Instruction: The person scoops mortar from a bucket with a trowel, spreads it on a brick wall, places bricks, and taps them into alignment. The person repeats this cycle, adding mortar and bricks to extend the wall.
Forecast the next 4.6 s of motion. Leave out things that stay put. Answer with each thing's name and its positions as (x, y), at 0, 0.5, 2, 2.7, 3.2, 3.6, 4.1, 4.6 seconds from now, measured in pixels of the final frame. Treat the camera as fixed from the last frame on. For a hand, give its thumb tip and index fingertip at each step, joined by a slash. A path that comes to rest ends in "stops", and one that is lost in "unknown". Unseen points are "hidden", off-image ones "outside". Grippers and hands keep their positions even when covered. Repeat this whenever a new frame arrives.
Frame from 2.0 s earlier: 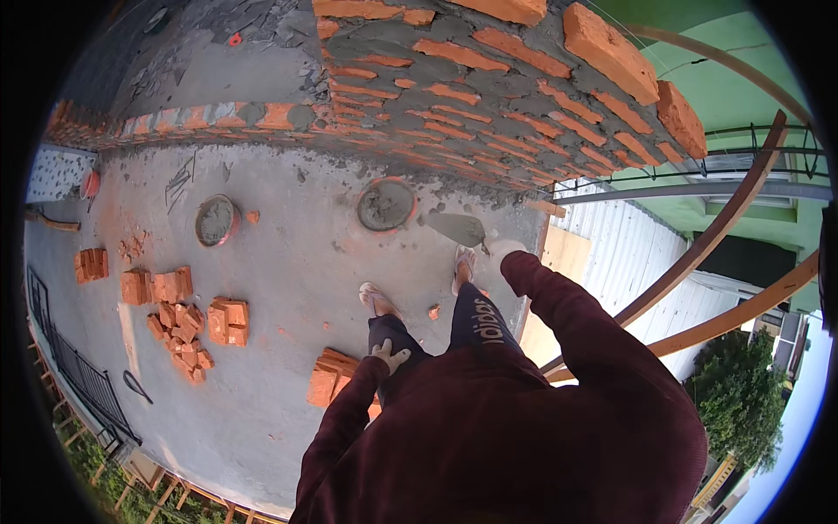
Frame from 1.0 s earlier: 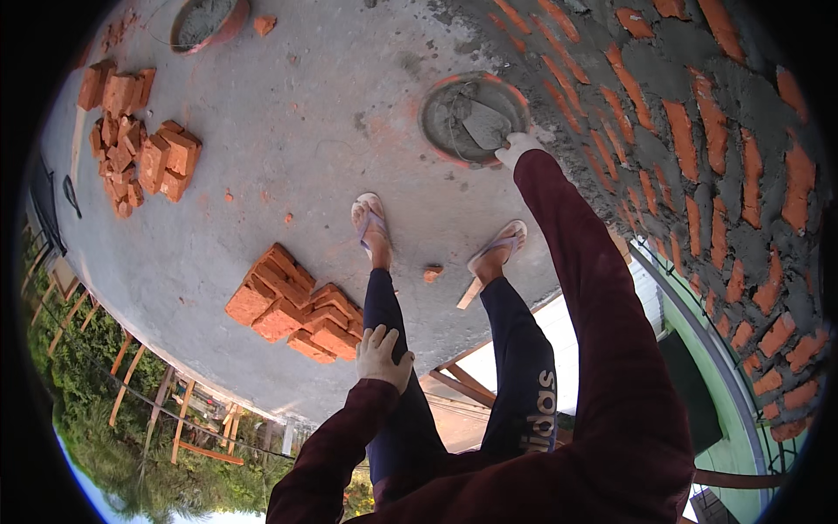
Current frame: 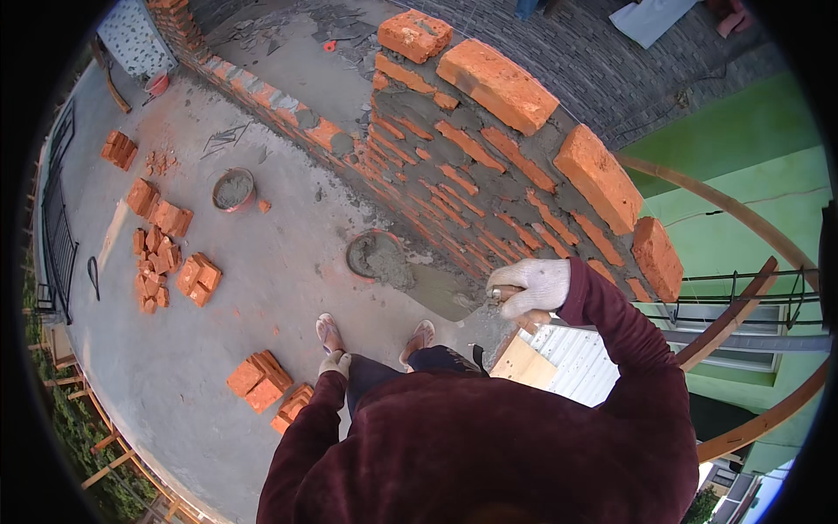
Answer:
metal mason's trowel with wooden handle: (456, 295) (529, 196) (516, 283) (407, 266) (388, 266) (386, 271) (443, 309) (549, 329)
left hand: (348, 354)/(343, 352) (338, 363)/(331, 363) (326, 329)/(321, 325) (357, 385)/(348, 372) (351, 385)/(347, 374) (351, 383)/(348, 371) (344, 358)/(340, 348) (323, 360)/(313, 351)
right hand: (505, 308)/(496, 299) (528, 246)/(542, 234) (508, 318)/(516, 318) (424, 280)/(424, 277) (403, 270)/(404, 269) (393, 287)/(396, 283) (460, 337)/(470, 334) (595, 356)/(584, 358)

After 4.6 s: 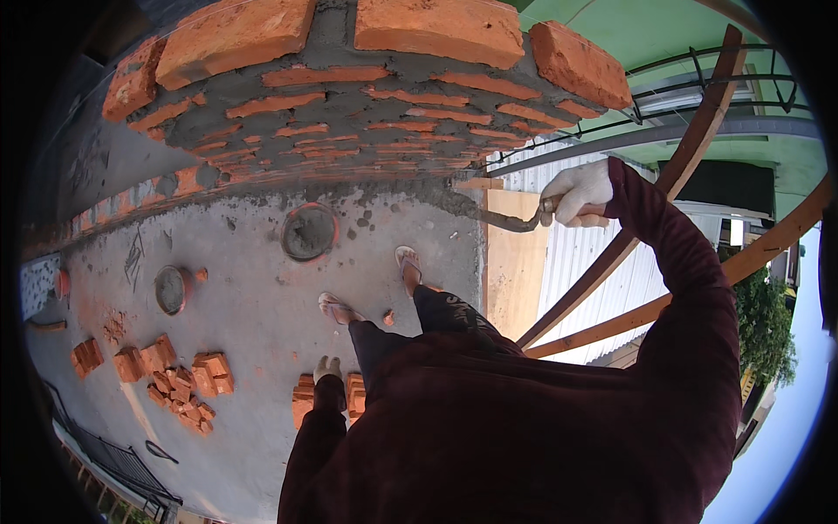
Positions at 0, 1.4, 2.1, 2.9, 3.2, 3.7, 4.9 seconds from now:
metal mason's trowel with wooden handle: (495, 216) (547, 126) (548, 132) (564, 149) (482, 123) (426, 210) (321, 237)
left hand: (337, 357)/(325, 356) (333, 308)/(327, 306) (327, 329)/(317, 324) (310, 308)/(306, 304) (316, 322)/(312, 320) (366, 339)/(356, 334) (381, 365)/(367, 356)
right hand: (565, 220)/(555, 224) (563, 168)/(574, 154) (551, 161)/(556, 155) (560, 164)/(567, 157) (482, 157)/(492, 145) (452, 235)/(458, 224) (341, 237)/(341, 233)

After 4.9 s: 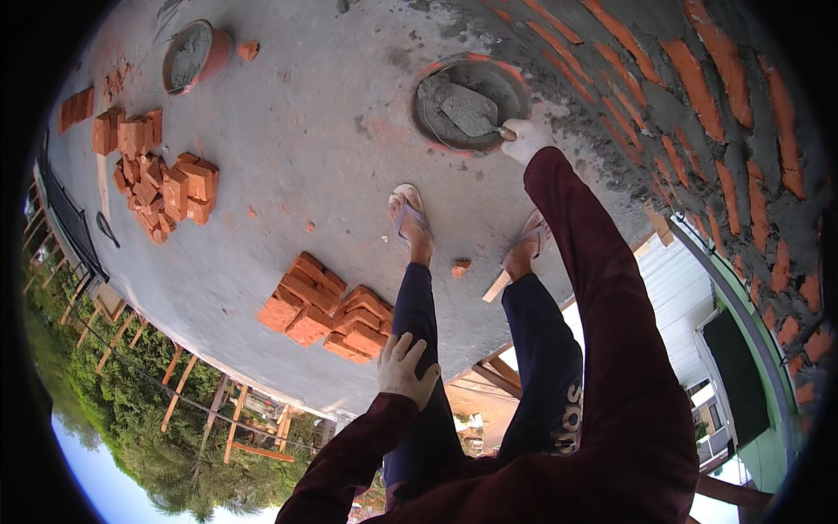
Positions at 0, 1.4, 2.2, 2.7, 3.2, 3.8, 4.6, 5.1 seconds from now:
metal mason's trowel with wooden handle: (477, 115) hidden (814, 359) hidden (772, 311) (751, 349) hidden hidden
left hand: (435, 369)/(423, 342) (416, 339)/(386, 312) (380, 322)/(356, 278) (370, 334)/(354, 288) (341, 340)/(338, 314) (339, 347)/(336, 322) (431, 333)/(421, 313) (383, 314)/(379, 294)

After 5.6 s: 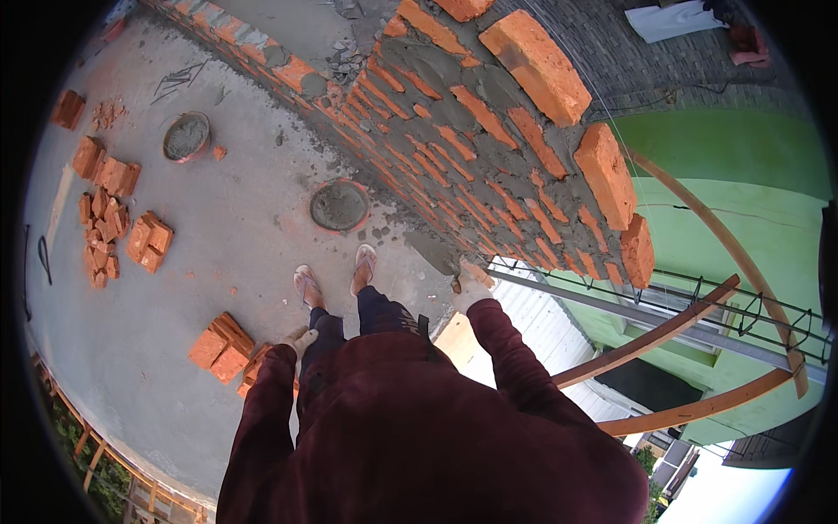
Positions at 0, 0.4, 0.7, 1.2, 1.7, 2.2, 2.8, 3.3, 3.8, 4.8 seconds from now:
metal mason's trowel with wooden handle: (440, 257) (379, 215) (342, 190) (353, 198) (339, 222) (341, 223) (361, 239) (468, 290) (583, 154) (488, 47)
left hand: (316, 332)/(306, 328) (349, 344)/(321, 326) (333, 331)/(315, 321) (324, 335)/(312, 325) (320, 338)/(309, 327) (320, 340)/(308, 330) (289, 313)/(280, 297) (272, 242)/(266, 227) (278, 264)/(271, 260) (255, 171)/(257, 168)
right hand: (454, 291)/(460, 286) (392, 223)/(395, 221) (360, 192)/(359, 186) (373, 216)/(376, 208) (344, 238)/(346, 237) (357, 246)/(357, 242) (375, 281)/(377, 277) (459, 349)/(456, 341) (606, 243)/(601, 238) (504, 94)/(514, 121)

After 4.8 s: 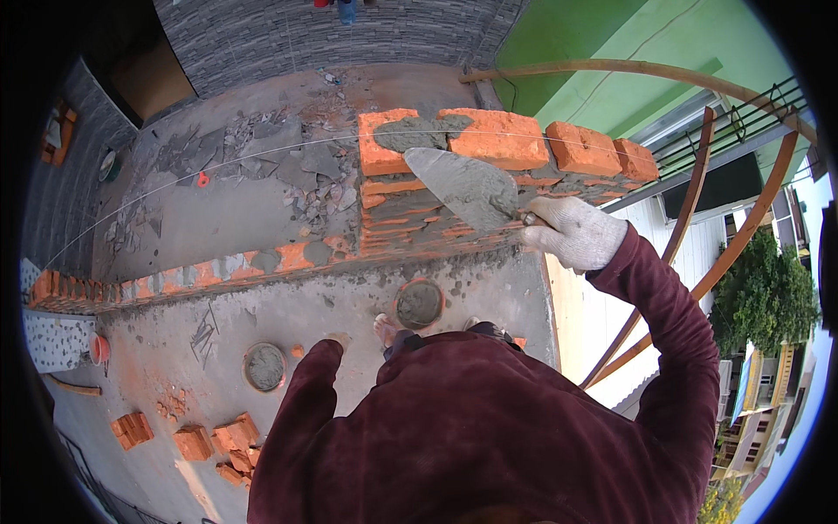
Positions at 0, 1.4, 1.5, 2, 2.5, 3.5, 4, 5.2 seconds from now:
metal mason's trowel with wooden handle: (482, 194) (484, 294) (469, 297) (441, 306) (437, 311) (532, 141) (519, 78) (549, 143)
left hand: (352, 342)/(349, 337) (453, 401)/(424, 394) (464, 407)/(432, 397) (471, 414)/(452, 405) (462, 418)/(445, 407) (408, 356)/(389, 346) (334, 347)/(316, 341) (338, 335)/(334, 333)
right hand: (533, 235)/(540, 229) (514, 301)/(513, 295) (490, 300)/(490, 297) (455, 307)/(452, 298) (455, 319)/(454, 316) (595, 183)/(592, 174) (562, 151)/(566, 136) (607, 163)/(611, 183)

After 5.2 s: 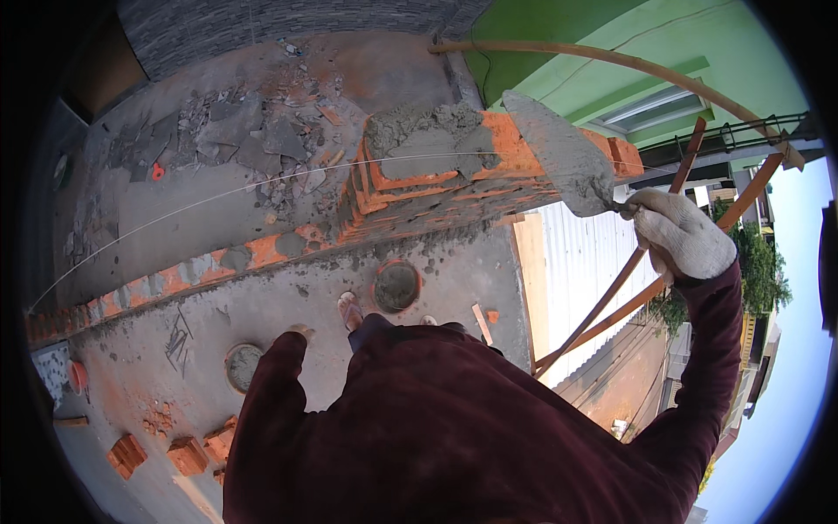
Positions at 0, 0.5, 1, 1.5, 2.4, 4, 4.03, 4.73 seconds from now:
metal mason's trowel with wooden handle: (579, 170) (552, 159) (570, 125) (552, 106) (470, 264) (411, 283) (413, 283) (612, 166)
left hand: (315, 331)/(309, 328) (344, 322)/(335, 322) (327, 310)/(323, 309) (343, 317)/(338, 319) (467, 373)/(438, 372) (459, 387)/(445, 381) (457, 386)/(443, 381) (423, 365)/(401, 365)
right hand: (639, 209)/(631, 217) (604, 188)/(610, 205) (631, 181)/(631, 164) (609, 156)/(602, 133) (495, 270)/(493, 262) (437, 290)/(436, 286) (442, 289)/(441, 284) (644, 198)/(631, 186)

